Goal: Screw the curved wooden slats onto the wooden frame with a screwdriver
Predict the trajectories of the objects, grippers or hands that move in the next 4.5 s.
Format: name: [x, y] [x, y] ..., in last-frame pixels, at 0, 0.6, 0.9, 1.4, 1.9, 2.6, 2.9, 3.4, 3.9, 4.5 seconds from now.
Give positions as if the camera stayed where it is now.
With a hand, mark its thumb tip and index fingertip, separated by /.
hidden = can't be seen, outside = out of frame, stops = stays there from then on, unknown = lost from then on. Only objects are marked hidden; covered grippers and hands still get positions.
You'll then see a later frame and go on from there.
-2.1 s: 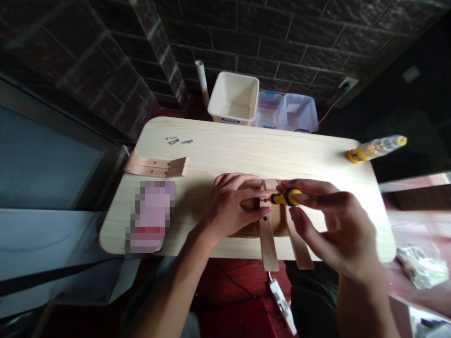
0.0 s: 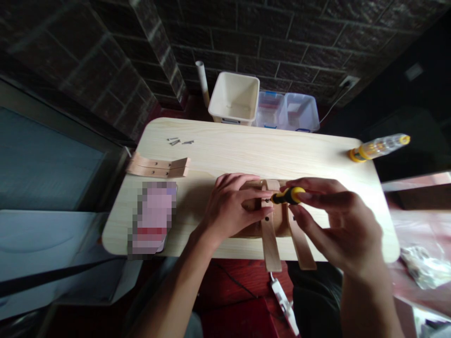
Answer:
right hand: [295, 215]/[300, 201] [294, 217]/[297, 204] [293, 215]/[296, 202] [294, 214]/[299, 199] [296, 213]/[305, 201] [296, 214]/[293, 190] [296, 211]/[297, 188] [295, 214]/[299, 200] [296, 215]/[303, 200] [296, 215]/[298, 195]

